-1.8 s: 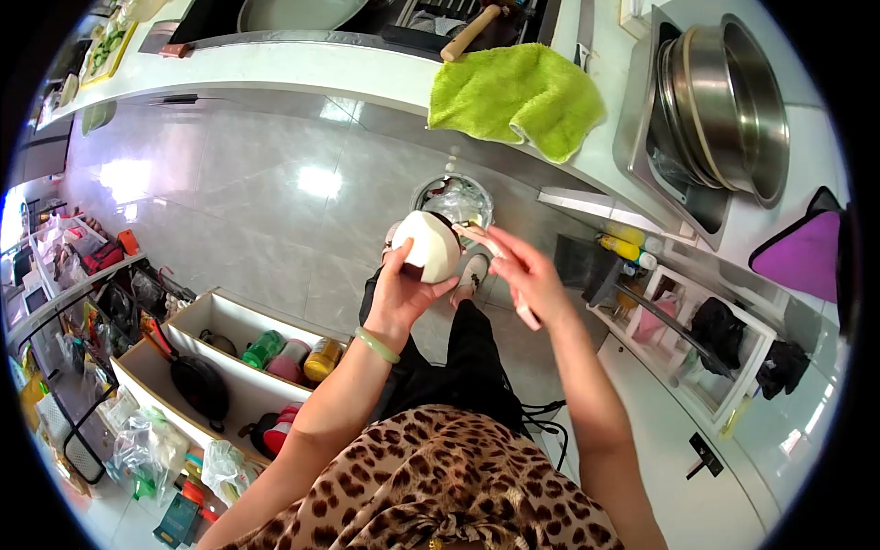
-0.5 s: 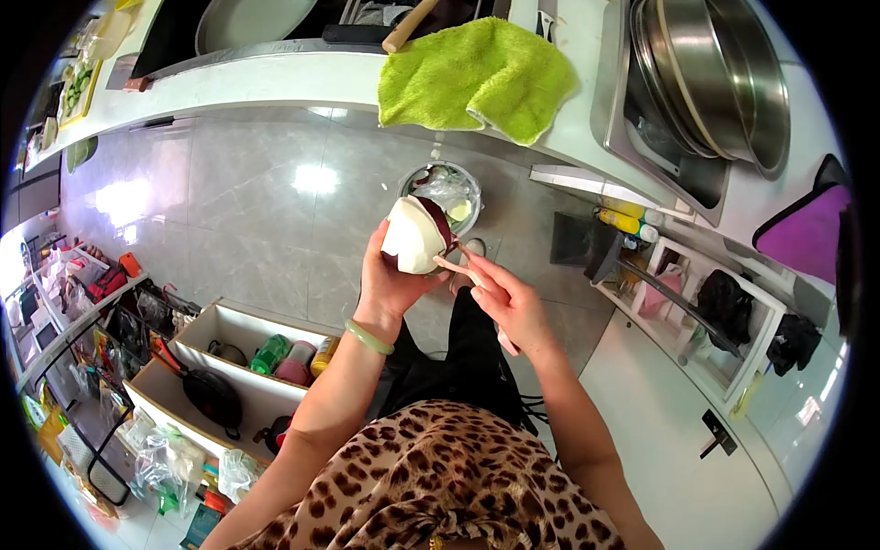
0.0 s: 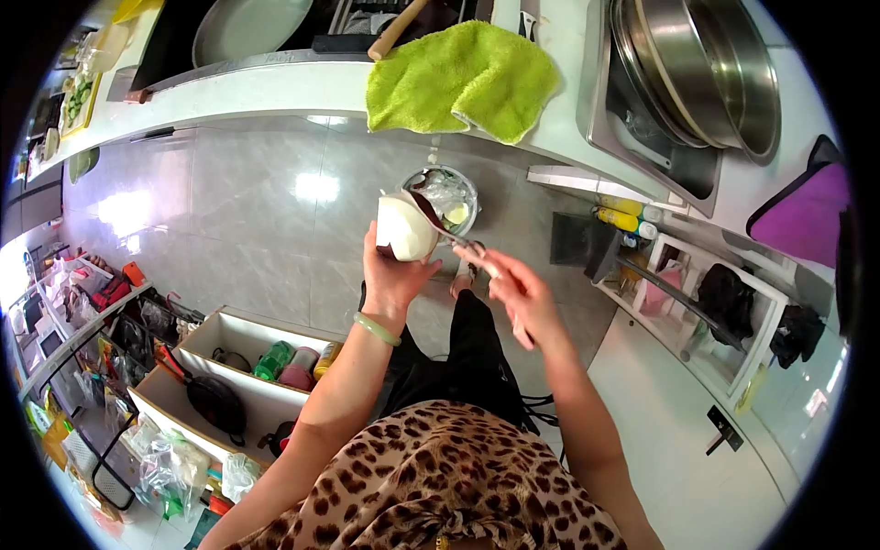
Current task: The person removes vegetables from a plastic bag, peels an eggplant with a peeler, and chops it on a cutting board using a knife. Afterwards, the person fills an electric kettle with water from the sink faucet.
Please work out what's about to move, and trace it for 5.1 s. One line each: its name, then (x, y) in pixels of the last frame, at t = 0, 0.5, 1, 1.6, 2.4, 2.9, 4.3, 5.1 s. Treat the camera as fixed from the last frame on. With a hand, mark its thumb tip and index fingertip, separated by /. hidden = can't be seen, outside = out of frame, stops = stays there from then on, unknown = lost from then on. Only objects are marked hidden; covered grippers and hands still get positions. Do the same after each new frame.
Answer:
partly peeled eggplant: (407, 227) (401, 271) (394, 278) (385, 267) (397, 253) (396, 256) (389, 259) (384, 239)
pink peeler: (491, 275) (459, 242) (431, 257) (471, 271) (462, 294) (442, 259) (431, 266) (448, 268)
left hand: (374, 224)/(408, 210) (373, 259)/(401, 251) (367, 265)/(396, 255) (348, 254)/(385, 247) (373, 251)/(399, 229) (383, 257)/(402, 237) (366, 249)/(395, 237) (351, 230)/(396, 217)
right hand: (489, 283)/(485, 251) (454, 245)/(444, 215) (446, 278)/(417, 240) (476, 291)/(462, 254) (458, 314)/(459, 278) (450, 279)/(444, 241) (441, 293)/(433, 245) (448, 294)/(451, 246)

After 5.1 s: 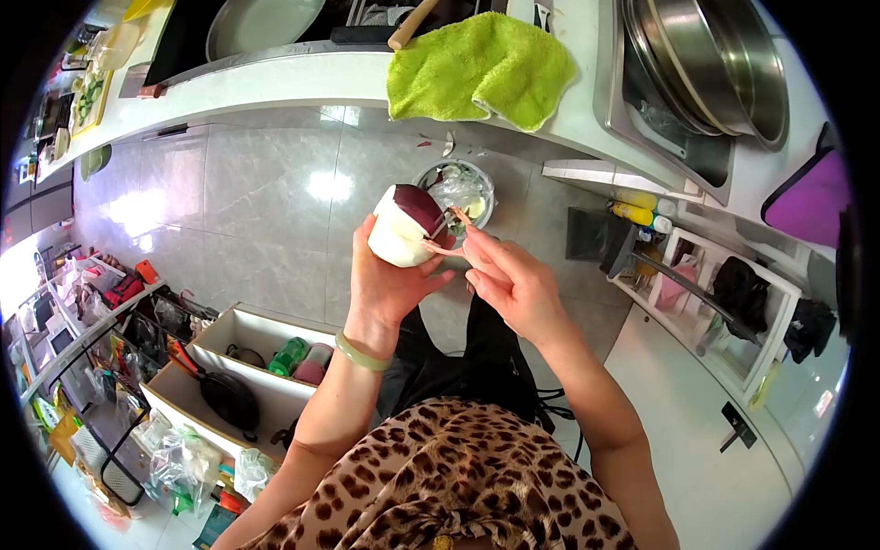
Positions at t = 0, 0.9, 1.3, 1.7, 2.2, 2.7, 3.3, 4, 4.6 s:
partly peeled eggplant: (407, 225) (401, 238) (395, 245) (403, 248) (407, 237) (407, 222) (407, 252) (405, 233) (398, 222)
pink peeler: (473, 253) (471, 213) (442, 233) (450, 236) (481, 250) (499, 264) (476, 231) (483, 246) (501, 266)
left hand: (373, 217)/(419, 204) (372, 232)/(413, 219) (367, 232)/(400, 225) (380, 231)/(409, 224) (380, 222)/(411, 216) (389, 217)/(423, 208) (385, 237)/(411, 232) (376, 218)/(420, 211) (369, 216)/(414, 201)
right hand: (472, 279)/(476, 230) (472, 222)/(477, 181) (459, 262)/(441, 212) (467, 261)/(448, 217) (489, 272)/(476, 230) (503, 279)/(497, 243) (490, 252)/(470, 212) (487, 268)/(479, 226) (503, 281)/(495, 248)

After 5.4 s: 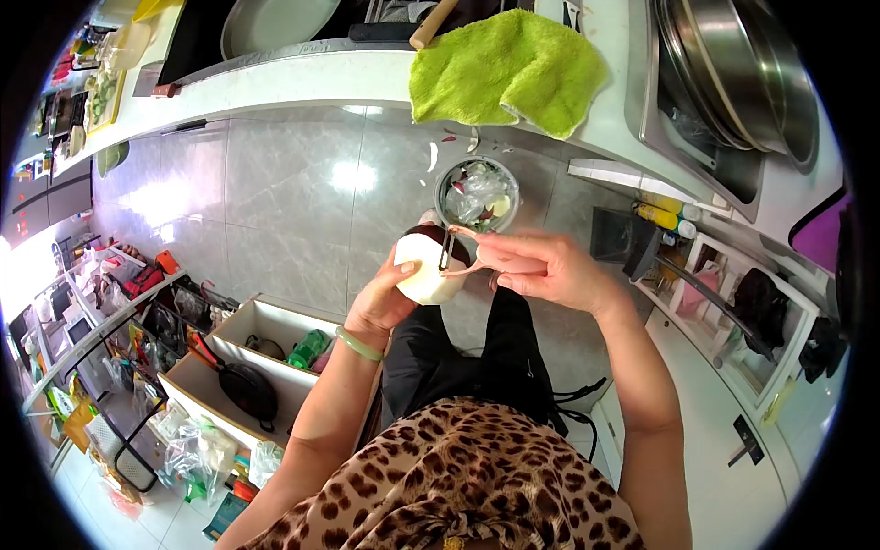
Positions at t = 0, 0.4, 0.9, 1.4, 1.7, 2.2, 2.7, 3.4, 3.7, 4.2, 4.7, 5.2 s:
partly peeled eggplant: (430, 265) (420, 266) (424, 249) (436, 267) (430, 276) (424, 265) (424, 263) (427, 283) (420, 269) (441, 271) (440, 276) (427, 268)
pink peeler: (495, 256) (504, 264) (530, 273) (503, 261) (493, 267) (508, 269) (530, 261) (513, 275) (530, 277) (513, 269) (502, 262) (521, 266)
left hand: (411, 262)/(428, 236) (396, 254)/(431, 243) (390, 235)/(439, 223) (416, 261)/(435, 237) (408, 265)/(433, 245) (382, 246)/(427, 237) (395, 255)/(424, 240) (409, 274)/(438, 254) (387, 254)/(430, 241) (419, 257)/(442, 246) (420, 259)/(445, 251) (394, 252)/(430, 245)
right hand: (503, 283)/(482, 238) (514, 286)/(493, 244) (533, 295)/(523, 257) (522, 279)/(491, 245) (518, 284)/(484, 252) (518, 292)/(499, 252) (540, 285)/(518, 245) (530, 296)/(501, 261) (536, 295)/(519, 262) (525, 290)/(508, 250) (513, 285)/(491, 244) (528, 287)/(514, 249)

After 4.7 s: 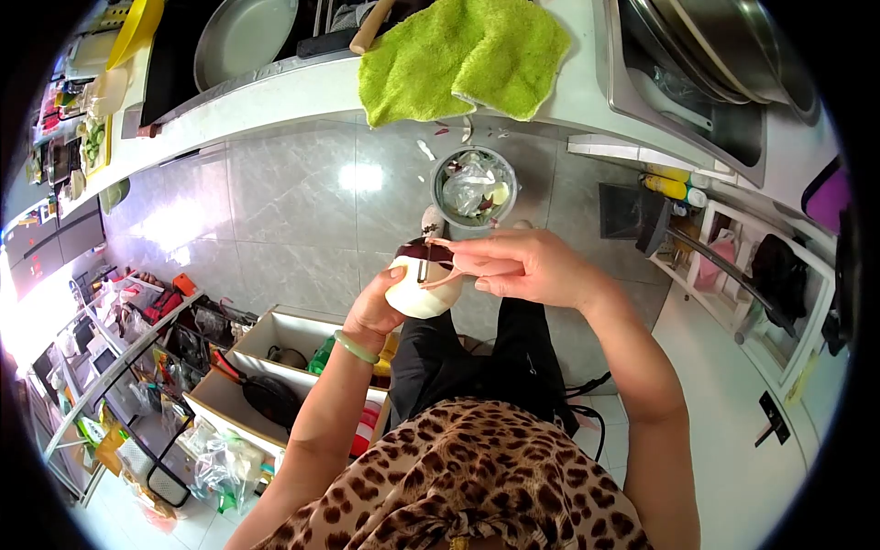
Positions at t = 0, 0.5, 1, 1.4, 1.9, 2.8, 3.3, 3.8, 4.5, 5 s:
partly peeled eggplant: (422, 279) (408, 272) (418, 279) (419, 286) (398, 274) (407, 285) (405, 297) (404, 288) (403, 274) (402, 258)
pink peeler: (473, 263) (502, 262) (480, 274) (468, 269) (516, 265) (495, 261) (513, 266) (490, 258) (487, 262) (470, 254)
left hand: (396, 265)/(426, 253) (372, 261)/(411, 248) (388, 274)/(413, 250) (401, 292)/(418, 247) (370, 279)/(395, 244) (397, 303)/(409, 239) (397, 324)/(414, 254) (385, 307)/(407, 245) (362, 269)/(396, 241) (358, 251)/(406, 230)
right hand: (489, 285)/(459, 244) (511, 283)/(493, 244) (493, 298)/(465, 256) (483, 288)/(450, 257) (521, 284)/(502, 253) (511, 281)/(480, 245) (525, 290)/(492, 252) (503, 282)/(470, 241) (492, 285)/(474, 242) (478, 278)/(461, 234)

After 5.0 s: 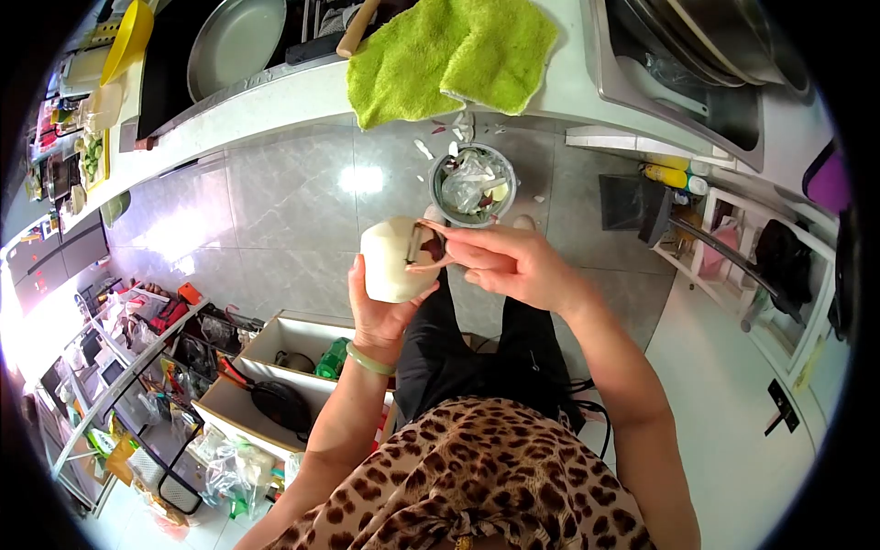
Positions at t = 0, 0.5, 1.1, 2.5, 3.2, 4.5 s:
partly peeled eggplant: (400, 258) (406, 251) (409, 244) (429, 253) (414, 236) (381, 298)
pink peeler: (466, 252) (464, 241) (496, 246) (498, 256) (509, 288) (572, 263)
left hand: (356, 253)/(402, 230) (364, 248)/(404, 225) (371, 238)/(408, 215) (380, 241)/(432, 220) (385, 233)/(416, 215) (339, 308)/(372, 270)
right hand: (475, 275)/(455, 232) (472, 261)/(458, 217) (484, 236)/(475, 211) (490, 261)/(482, 226) (506, 292)/(503, 252) (567, 283)/(540, 250)

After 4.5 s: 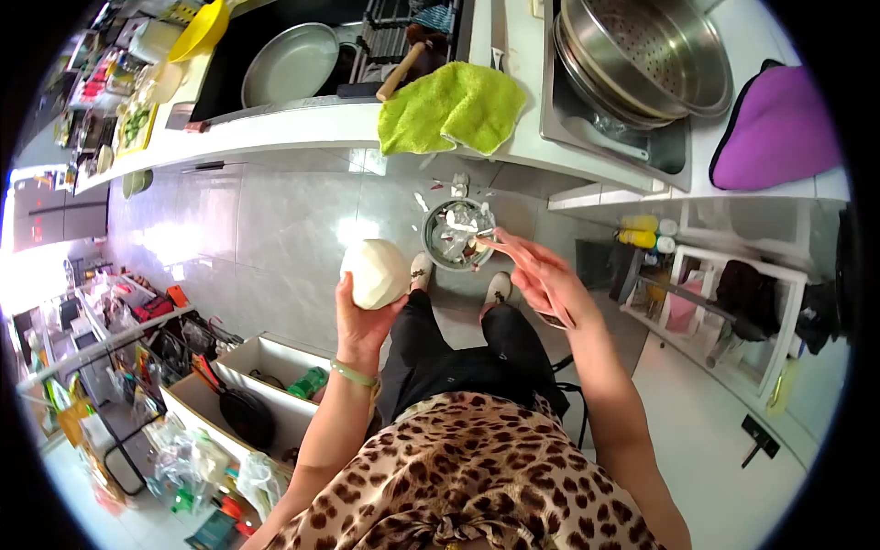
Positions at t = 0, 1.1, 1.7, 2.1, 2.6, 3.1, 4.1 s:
partly peeled eggplant: (375, 272) (183, 179) (227, 24) (252, 21) (256, 33) (255, 25) (223, 70)
pink peeler: (524, 261) (521, 75) (521, 75) (521, 75) (521, 75) hidden hidden
left hand: (343, 270)/(372, 253) (161, 182)/(191, 164) (217, 15)/(233, 21) (243, 10)/(256, 19) (236, 24)/(256, 21) (243, 22)/(263, 21) (214, 59)/(238, 64)
right hand: (516, 266)/(498, 246) (387, 46)/(395, 39) outside outside (275, 13)/(281, 19) (252, 23)/(260, 14) (210, 64)/(237, 45)

